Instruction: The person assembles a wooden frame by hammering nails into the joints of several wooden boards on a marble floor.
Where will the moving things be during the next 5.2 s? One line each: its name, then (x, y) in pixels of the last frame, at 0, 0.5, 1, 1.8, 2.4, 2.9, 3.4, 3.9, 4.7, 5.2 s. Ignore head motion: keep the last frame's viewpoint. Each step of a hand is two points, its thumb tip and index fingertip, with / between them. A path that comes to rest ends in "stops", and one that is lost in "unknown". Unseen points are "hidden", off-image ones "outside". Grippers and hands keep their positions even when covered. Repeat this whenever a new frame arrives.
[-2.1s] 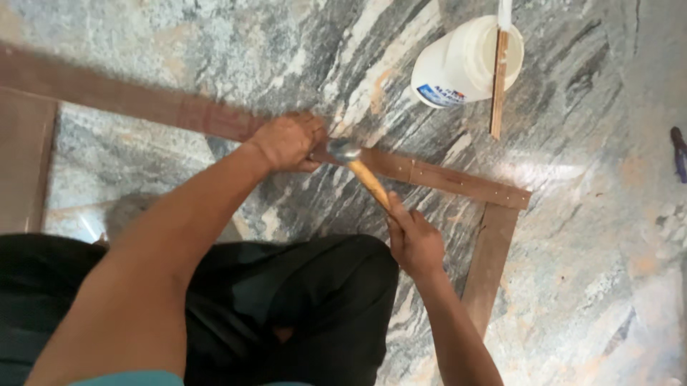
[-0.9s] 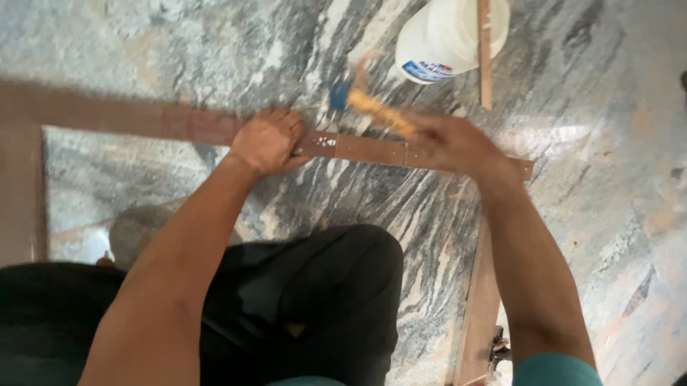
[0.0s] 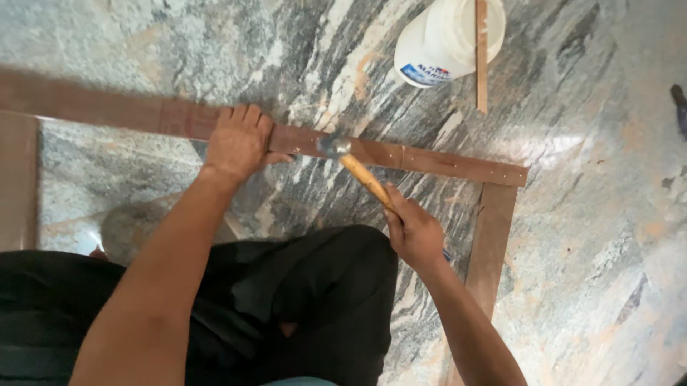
ball-peen hammer with wooden handle: (376, 188) (378, 178) (382, 172) (392, 235) (410, 183) (409, 67) (379, 126) (386, 186) (385, 193) (369, 176)
left hand: (290, 162)/(262, 122) (291, 158)/(269, 118) (292, 159)/(268, 120) (320, 155)/(326, 131) (310, 157)/(299, 122) (313, 160)/(301, 121) (311, 159)/(296, 124) (308, 163)/(294, 124) stops
right hand: (386, 211)/(388, 184) (391, 206)/(389, 177) (396, 205)/(397, 179) (390, 262)/(406, 242) (414, 210)/(424, 173) (412, 104)/(405, 72) (393, 147)/(385, 125) (386, 202)/(394, 183) (382, 203)/(392, 180) (373, 194)/(371, 165)

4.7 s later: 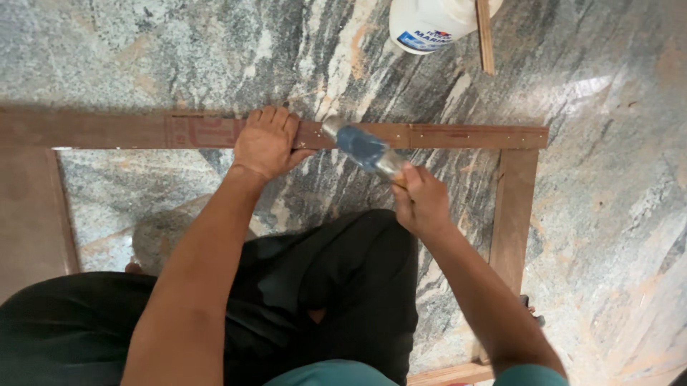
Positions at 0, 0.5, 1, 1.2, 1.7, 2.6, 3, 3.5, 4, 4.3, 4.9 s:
ball-peen hammer with wooden handle: (392, 172) (374, 157) (407, 229) (405, 228) (402, 227) (407, 226) (398, 224) (432, 212) (429, 166) (373, 163) (334, 140)
left hand: (310, 155)/(293, 121) (310, 154)/(295, 121) (232, 137)/(225, 112) (229, 142)/(221, 112) (228, 143)/(220, 114) outside (6, 35)/outside (238, 124)/(236, 117) (209, 128)/(204, 121) (195, 126)/(188, 119) (217, 125)/(210, 120)
right hand: (391, 182)/(397, 157) (380, 174)/(374, 146) (411, 245)/(418, 226) (406, 240)/(413, 221) (404, 237)/(410, 217) (410, 239)/(417, 218) (400, 237)/(409, 216) (427, 232)/(448, 210) (418, 192)/(434, 166) (369, 182)/(384, 152) (335, 162)/(347, 132)

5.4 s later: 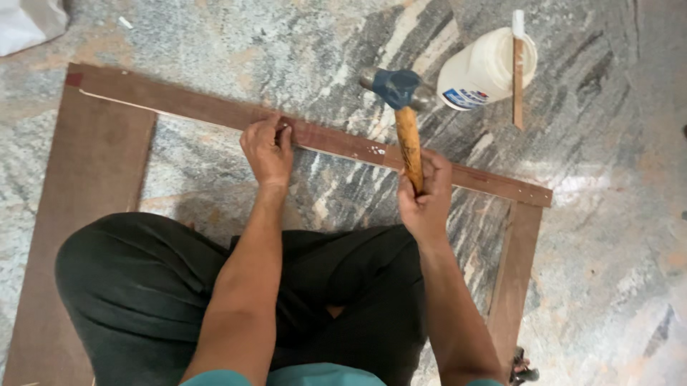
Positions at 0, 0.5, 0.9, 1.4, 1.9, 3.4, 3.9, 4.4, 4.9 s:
ball-peen hammer with wooden handle: (409, 148) (341, 157) (338, 153) (330, 147) (330, 137) (357, 137) (332, 154) (310, 142) (328, 139)
left hand: (288, 128)/(279, 115) (283, 131)/(265, 109) (281, 130)/(260, 109) (284, 131)/(262, 110) (285, 134)/(252, 106) (247, 146)/(244, 118) (249, 146)/(246, 120) (249, 142)/(245, 124) (252, 144)/(245, 130)
right hand: (404, 175)/(422, 151) (353, 186)/(355, 156) (348, 180)/(350, 150) (346, 176)/(346, 146) (347, 169)/(346, 136) (362, 166)/(368, 141) (345, 177)/(344, 151) (332, 168)/(326, 140) (345, 171)/(341, 144)

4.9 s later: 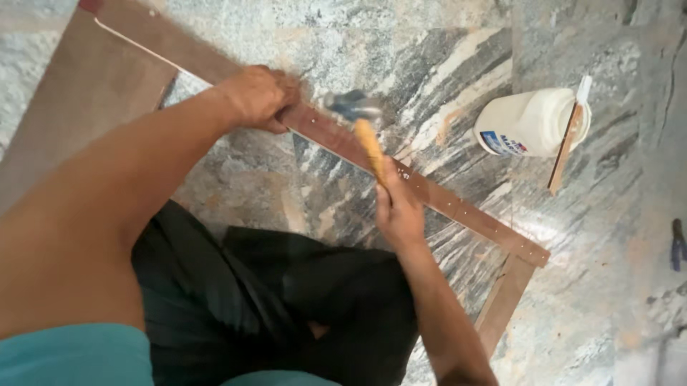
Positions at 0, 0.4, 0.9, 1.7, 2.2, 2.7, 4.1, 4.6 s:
ball-peen hammer with wooden handle: (374, 153) (342, 161) (393, 178) (412, 163) (413, 172) (416, 190) (484, 174) (532, 120)
left hand: (281, 131)/(278, 114) (284, 127)/(280, 112) (282, 133)/(283, 103) (285, 134)/(288, 108) (285, 130)/(285, 104) (282, 132)/(286, 102) (389, 190)/(386, 153) (387, 191)/(385, 155)
right hand: (381, 191)/(389, 164) (363, 191)/(364, 165) (389, 207)/(410, 179) (397, 194)/(409, 173) (395, 198)/(414, 174) (389, 196)/(412, 169) (490, 185)/(480, 161) (539, 130)/(532, 125)

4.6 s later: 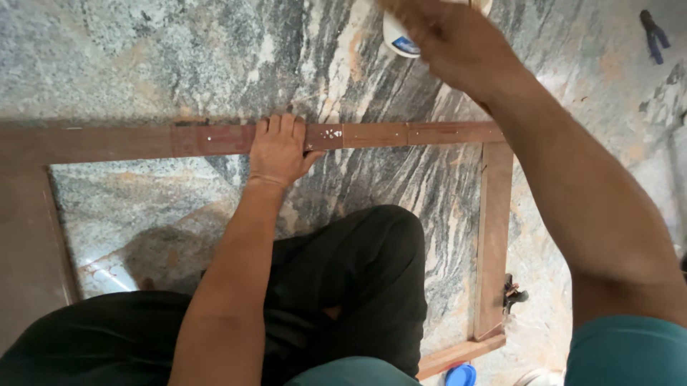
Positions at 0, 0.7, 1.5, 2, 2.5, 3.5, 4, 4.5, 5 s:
ball-peen hammer with wooden handle: (399, 11) (363, 109) (447, 213) (390, 169) (387, 166) (398, 176) (389, 188) (369, 158) (363, 141)
left hand: (322, 154)/(299, 121) (318, 155)/(299, 120) (308, 157)/(302, 122) (305, 157)/(295, 125) (303, 157)/(292, 122) (300, 154)/(299, 126) (303, 150)/(295, 117) (311, 155)/(283, 115) (307, 154)/(286, 121)
right hand: (407, 21)/(407, 14) (372, 101)/(369, 93) (444, 228)/(460, 203) (395, 184)/(400, 160) (385, 180)/(388, 159) (389, 183)/(377, 176) (392, 194)/(384, 175) (377, 174)/(376, 149) (378, 165)/(377, 140)

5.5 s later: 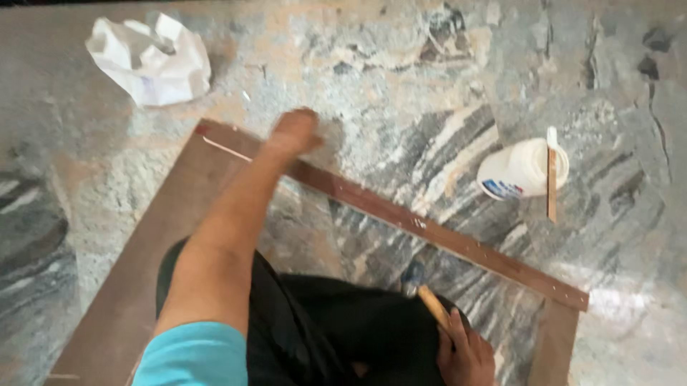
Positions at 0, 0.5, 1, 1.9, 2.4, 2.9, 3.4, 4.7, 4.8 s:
ball-peen hammer with wooden handle: (438, 311) (437, 320) (429, 310) (438, 315) (435, 313) (302, 197) (275, 166) (278, 186) (279, 164)
left hand: (320, 142)/(310, 127) (244, 66)/(244, 60) (231, 110)/(234, 104) (248, 146)/(249, 140) (258, 151)/(260, 145) (259, 158)/(254, 133) (260, 159)/(252, 130) (228, 147)/(230, 137) (231, 151)/(232, 141)
right hand: (443, 330)/(455, 312) (440, 333)/(447, 313) (431, 323)/(440, 301) (436, 324)/(447, 306) (434, 322)/(442, 303) (314, 230)/(315, 195) (289, 200)/(283, 172) (285, 210)/(286, 181) (290, 203)/(291, 176)

